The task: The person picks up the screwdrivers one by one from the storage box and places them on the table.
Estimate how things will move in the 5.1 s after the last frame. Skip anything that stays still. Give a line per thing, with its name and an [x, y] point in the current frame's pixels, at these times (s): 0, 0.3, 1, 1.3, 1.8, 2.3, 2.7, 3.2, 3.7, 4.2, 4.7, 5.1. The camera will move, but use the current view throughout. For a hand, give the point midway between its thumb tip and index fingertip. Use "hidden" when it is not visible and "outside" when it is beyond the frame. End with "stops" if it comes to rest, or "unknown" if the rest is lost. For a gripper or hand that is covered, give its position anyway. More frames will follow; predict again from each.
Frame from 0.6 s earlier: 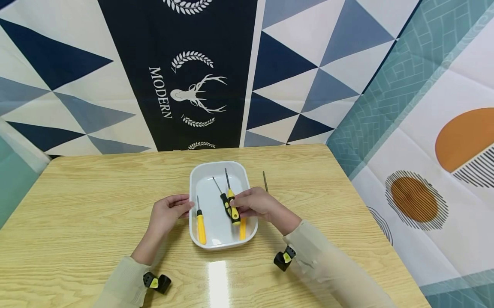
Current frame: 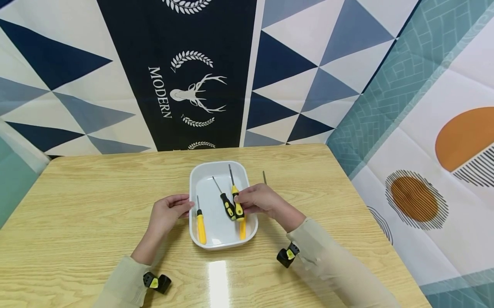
yellow and black handled screwdriver: [236, 195] [239, 194] [248, 191] [252, 192] [258, 191] [266, 191] [271, 191] [274, 191] [277, 192] stops
right hand: [243, 200] [245, 199] [255, 196] [258, 195] [266, 194] [273, 193] [278, 193] [282, 193] stops

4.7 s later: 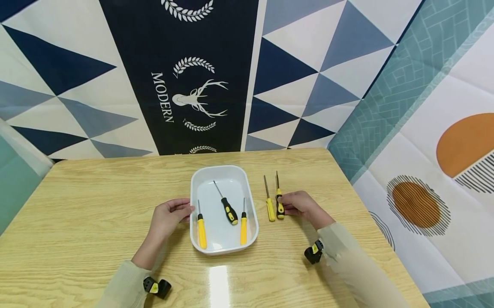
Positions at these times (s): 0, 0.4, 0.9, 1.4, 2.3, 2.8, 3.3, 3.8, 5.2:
right hand: [287, 199] [287, 198] [285, 200] [285, 200] [286, 200] [287, 198] [289, 196] [290, 193] [276, 192]

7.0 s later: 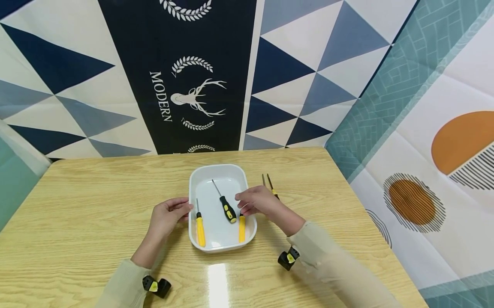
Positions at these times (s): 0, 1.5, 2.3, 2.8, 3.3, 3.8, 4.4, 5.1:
right hand: [244, 200] [221, 215] [212, 218] [211, 221] [209, 222] [206, 224] stops

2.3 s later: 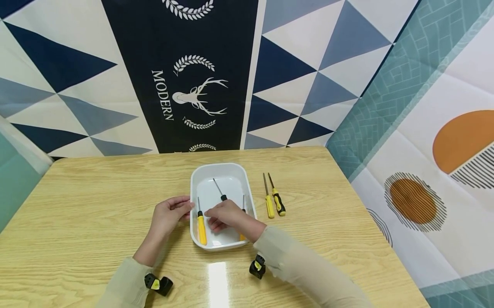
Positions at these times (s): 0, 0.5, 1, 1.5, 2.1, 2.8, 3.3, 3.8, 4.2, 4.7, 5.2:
orange-yellow screwdriver with black collar: [201, 222] [201, 222] [201, 222] [201, 222] [200, 222] [199, 222] [199, 221] [202, 220] [207, 218] [211, 216] [216, 209]
right hand: [213, 217] [212, 220] [210, 220] [208, 223] [207, 226] [206, 223] [204, 223] [208, 219] [214, 216] [218, 213] [222, 208]

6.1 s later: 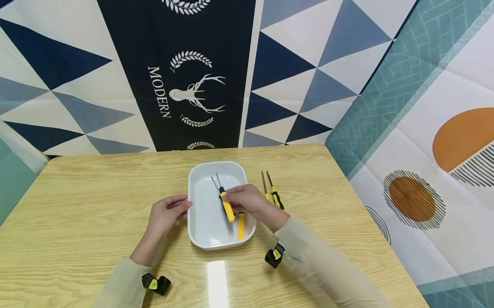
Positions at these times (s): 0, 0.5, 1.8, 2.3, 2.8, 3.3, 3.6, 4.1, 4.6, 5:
orange-yellow screwdriver with black collar: [225, 198] [227, 196] [241, 189] [244, 186] [250, 184] [256, 185] [262, 185] [270, 185] [274, 186] [278, 186]
right hand: [231, 197] [233, 194] [246, 186] [250, 184] [256, 182] [263, 182] [269, 182] [278, 182] [282, 183] [285, 184]

